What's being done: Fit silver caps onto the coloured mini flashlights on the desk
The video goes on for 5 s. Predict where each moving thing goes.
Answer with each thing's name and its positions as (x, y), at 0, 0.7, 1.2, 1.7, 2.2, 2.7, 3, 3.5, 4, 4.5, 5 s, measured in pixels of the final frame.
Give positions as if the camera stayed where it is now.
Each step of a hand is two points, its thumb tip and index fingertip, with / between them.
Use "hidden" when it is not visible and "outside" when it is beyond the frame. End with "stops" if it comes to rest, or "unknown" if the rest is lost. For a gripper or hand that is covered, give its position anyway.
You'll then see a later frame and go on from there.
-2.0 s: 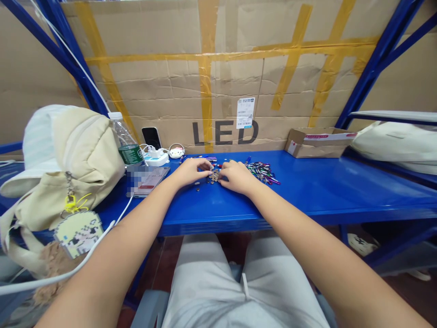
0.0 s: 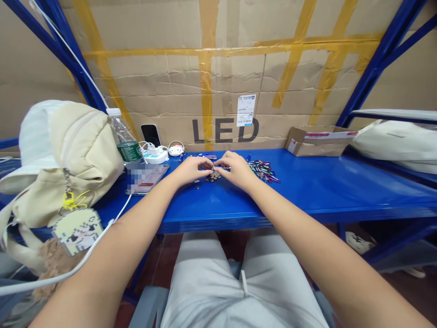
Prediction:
right hand: (216, 168)/(214, 166) (214, 180)/(213, 182) (219, 169)/(214, 167) (219, 170)/(211, 168) (219, 171)/(212, 168) (218, 168)/(217, 172) (216, 167)/(217, 173) (217, 165)/(216, 172) (216, 167)/(219, 172) (217, 167)/(222, 171) (228, 165)/(226, 155)

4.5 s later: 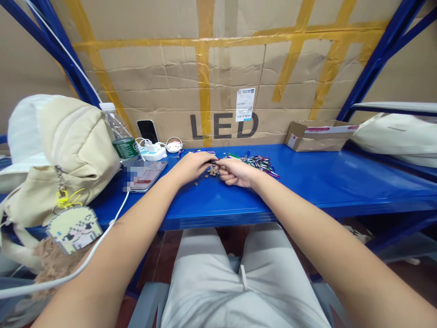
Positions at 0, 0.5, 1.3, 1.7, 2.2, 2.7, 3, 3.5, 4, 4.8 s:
dark mini flashlight: (212, 162) (213, 162) (217, 165) (217, 166) (212, 160) (210, 158) (212, 162) (217, 165) (222, 162) (198, 153)
silver flashlight cap: hidden hidden hidden hidden hidden hidden (254, 160) (221, 161) hidden hidden
left hand: (211, 164)/(218, 160) (215, 168)/(216, 164) (215, 172)/(218, 167) (215, 172)/(218, 168) (211, 167)/(213, 159) (211, 165)/(211, 156) (215, 167)/(214, 160) (219, 168)/(221, 165) (219, 164)/(223, 163) (201, 153)/(202, 151)
right hand: (216, 163)/(221, 167) (227, 160)/(225, 151) (217, 163)/(217, 164) (217, 165)/(218, 162) (242, 161)/(245, 163) (259, 171)/(259, 170) (255, 162)/(255, 165) (222, 160)/(223, 162) (224, 160)/(230, 168) (225, 153)/(224, 166)

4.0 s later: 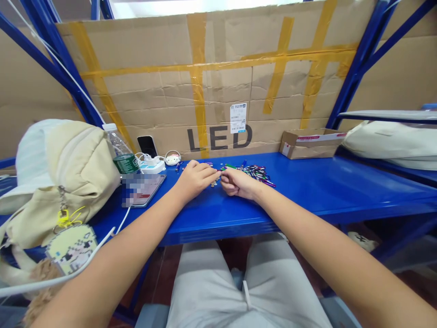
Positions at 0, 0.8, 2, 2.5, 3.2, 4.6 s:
dark mini flashlight: (218, 174) (196, 166) hidden hidden hidden hidden
red mini flashlight: hidden hidden (195, 167) (201, 169) (209, 180) (205, 172)
left hand: (216, 176)/(219, 175) (199, 166)/(200, 164) (197, 173)/(198, 165) (204, 177)/(205, 166) (210, 188)/(213, 184) (206, 180)/(207, 169)
right hand: (220, 171)/(226, 180) (220, 165)/(221, 178) (220, 180)/(218, 179) (216, 186)/(214, 186) (213, 176)/(213, 176) (216, 186)/(218, 185)

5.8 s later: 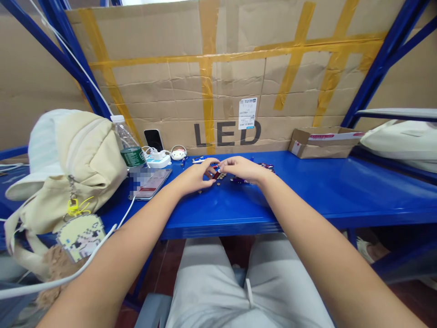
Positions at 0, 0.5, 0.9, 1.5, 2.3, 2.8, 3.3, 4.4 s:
red mini flashlight: (216, 174) (214, 171) (209, 167) (210, 170) (211, 170) (208, 169) (209, 170) (212, 172)
left hand: (214, 182)/(221, 164) (213, 179)/(218, 161) (209, 176)/(211, 158) (209, 175)/(214, 160) (208, 176)/(215, 162) (207, 176)/(215, 161) (208, 176)/(215, 162) (209, 179)/(216, 164)

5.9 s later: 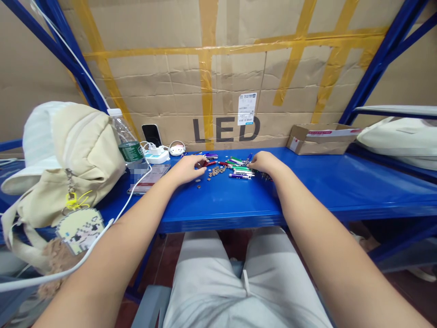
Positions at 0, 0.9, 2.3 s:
red mini flashlight: (204, 164) (213, 164) (207, 159)
silver flashlight cap: (250, 164) (214, 159) (211, 158)
left hand: (205, 169)/(208, 167) (216, 168)/(214, 173) (210, 159)/(213, 157)
right hand: (249, 167)/(252, 168) (216, 159)/(213, 159) (219, 162)/(208, 160)

